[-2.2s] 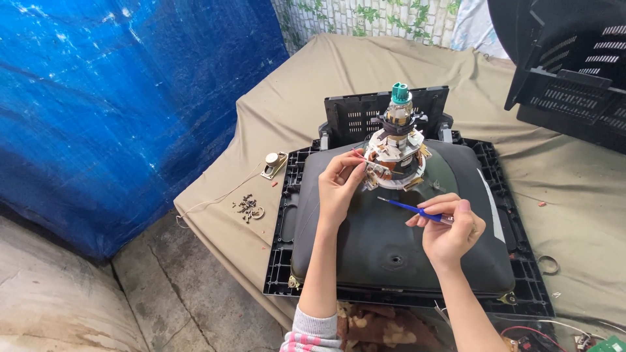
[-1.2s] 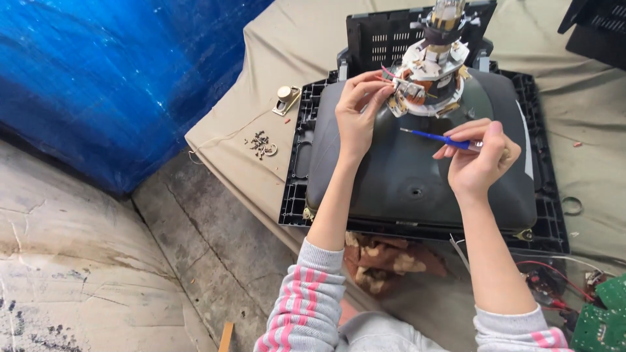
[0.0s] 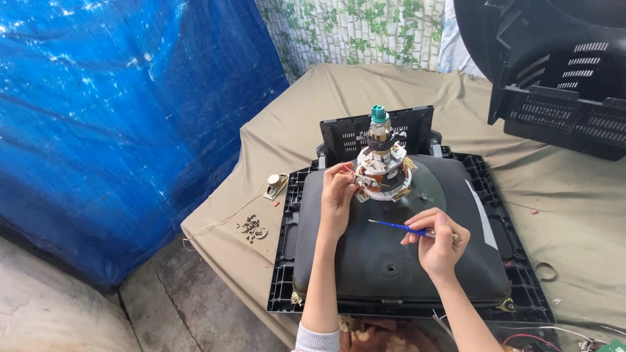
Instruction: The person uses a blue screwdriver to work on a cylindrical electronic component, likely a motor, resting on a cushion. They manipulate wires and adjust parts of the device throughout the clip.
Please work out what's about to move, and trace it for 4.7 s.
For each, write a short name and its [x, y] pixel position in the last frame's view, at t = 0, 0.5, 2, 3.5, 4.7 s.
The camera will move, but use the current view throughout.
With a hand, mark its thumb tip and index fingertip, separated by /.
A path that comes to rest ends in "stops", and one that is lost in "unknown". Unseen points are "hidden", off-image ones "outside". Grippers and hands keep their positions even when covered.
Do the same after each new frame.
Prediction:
left hand: [355, 181]/[356, 184] [340, 179]/[353, 183] [369, 175]/[353, 160] [379, 177]/[358, 161] [376, 180]/[357, 162]

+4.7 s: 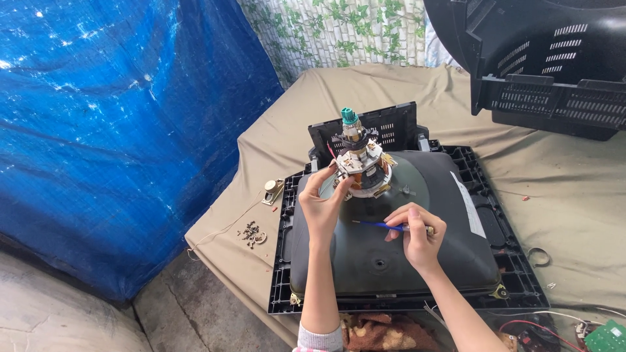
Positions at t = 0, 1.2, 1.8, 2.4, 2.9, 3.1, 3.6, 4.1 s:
left hand: [355, 180]/[336, 165] [352, 180]/[337, 163] [355, 182]/[339, 165] [336, 187]/[316, 162] [330, 188]/[315, 160] [329, 190]/[315, 163] [322, 198]/[307, 168] [316, 194]/[313, 177]
right hand: [411, 207]/[388, 224] [411, 207]/[388, 224] [411, 207]/[387, 224] [418, 205]/[392, 222] [414, 208]/[390, 223] [413, 208]/[390, 224] [409, 216]/[389, 229] [410, 220]/[389, 234]

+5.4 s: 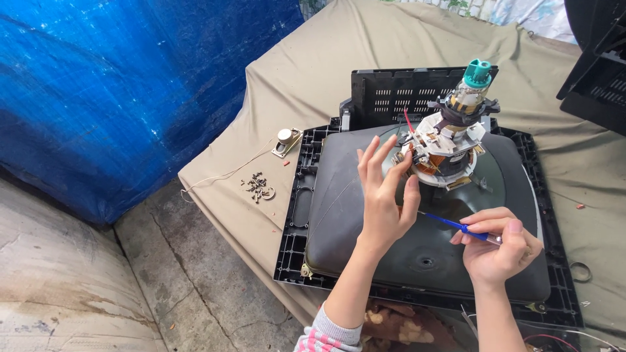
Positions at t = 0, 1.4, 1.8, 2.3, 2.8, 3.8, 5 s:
blue screwdriver: [467, 230] [505, 204] [495, 206] [466, 213] [458, 214] [457, 232] [430, 202]
left hand: [414, 181]/[414, 158] [386, 160]/[389, 139] [384, 162]/[389, 144] [378, 162]/[392, 152] [372, 162]/[389, 156] [379, 171]/[388, 156] [381, 173]/[388, 157]
right hand: [514, 223]/[475, 235] [493, 214]/[504, 204] [504, 219]/[501, 204] [463, 213]/[463, 206] [462, 215]/[470, 208] [467, 248]/[459, 237] [419, 214]/[428, 205]

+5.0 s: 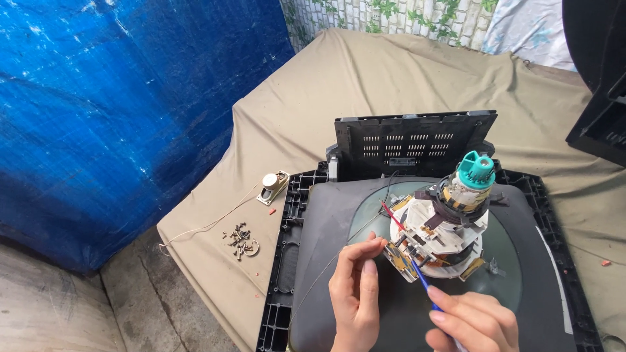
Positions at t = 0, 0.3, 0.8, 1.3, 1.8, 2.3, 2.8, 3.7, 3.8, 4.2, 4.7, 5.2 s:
blue screwdriver: [436, 305] [431, 300] [423, 297] [426, 299] [437, 308] [430, 302] [447, 314] [466, 327] [462, 324] [458, 323] [446, 315] [438, 310]
left hand: [371, 266]/[379, 245] [372, 265]/[378, 245] [373, 266]/[376, 242] [371, 266]/[374, 239] [371, 266]/[372, 238] [371, 266]/[374, 242] [376, 270]/[375, 243] [385, 286]/[384, 258] [383, 289]/[384, 266] [380, 295]/[379, 290] [380, 298]/[379, 309] [372, 288]/[375, 311]
right hand: [422, 322]/[434, 310] [410, 307]/[420, 297] [411, 312]/[419, 296] [413, 313]/[422, 295] [431, 332]/[440, 311] [420, 318]/[425, 301] [451, 342]/[454, 325] [479, 317]/[475, 348] [477, 325]/[474, 348] outside/[469, 341] [433, 333]/[449, 317] [416, 319]/[433, 309]

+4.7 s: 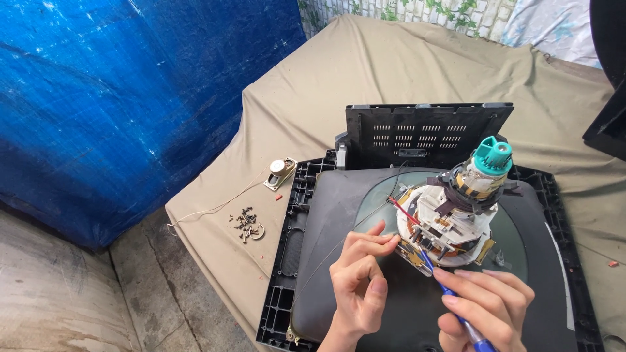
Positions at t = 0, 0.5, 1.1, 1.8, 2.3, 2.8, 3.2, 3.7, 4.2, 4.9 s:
blue screwdriver: [451, 298] [443, 294] [448, 299] [435, 293] [429, 293] [430, 290] [435, 292] [433, 289] [420, 286] [420, 286]
left hand: [387, 278]/[384, 290] [378, 269]/[380, 291] [408, 234]/[401, 226] [402, 223]/[395, 222] [400, 222]/[393, 222] [401, 221]/[394, 222] [400, 220]/[394, 220] [402, 220]/[394, 222] [378, 210]/[382, 215] [392, 233]/[404, 223]
right hand: [436, 315]/[454, 300] [420, 301]/[438, 292] [425, 298]/[438, 291] [418, 295]/[420, 292] [414, 296]/[415, 295] [419, 292]/[415, 297] [427, 301]/[425, 301] [425, 297]/[419, 294] [410, 291]/[406, 292] [405, 282]/[414, 283]

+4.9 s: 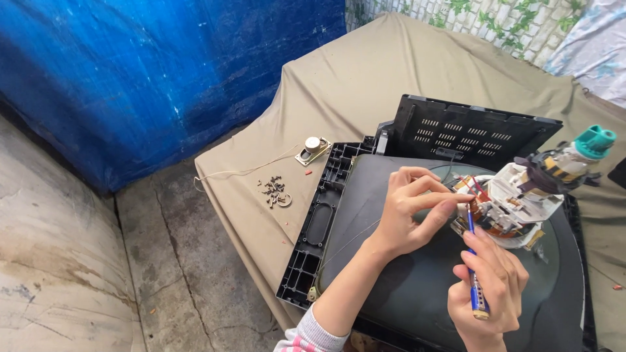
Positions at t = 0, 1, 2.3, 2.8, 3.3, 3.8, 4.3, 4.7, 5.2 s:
blue screwdriver: [473, 259] [470, 277] [478, 256] [467, 269] [480, 281] [478, 276] [478, 273] [475, 266] [475, 266]
left hand: [453, 208]/[468, 200] [442, 201]/[446, 183] [435, 196]/[441, 194] [448, 196]/[460, 177] [448, 185]/[469, 177] [440, 182]/[461, 178] [441, 183]/[462, 174] [447, 189]/[456, 159] [445, 189]/[453, 158]
right hand: [458, 254]/[467, 256] [452, 276]/[462, 281] [462, 253]/[469, 254] [447, 274]/[453, 272] [466, 285]/[478, 286] [470, 286]/[475, 285] [458, 281]/[478, 278] [451, 264]/[479, 265] [453, 264]/[480, 264]

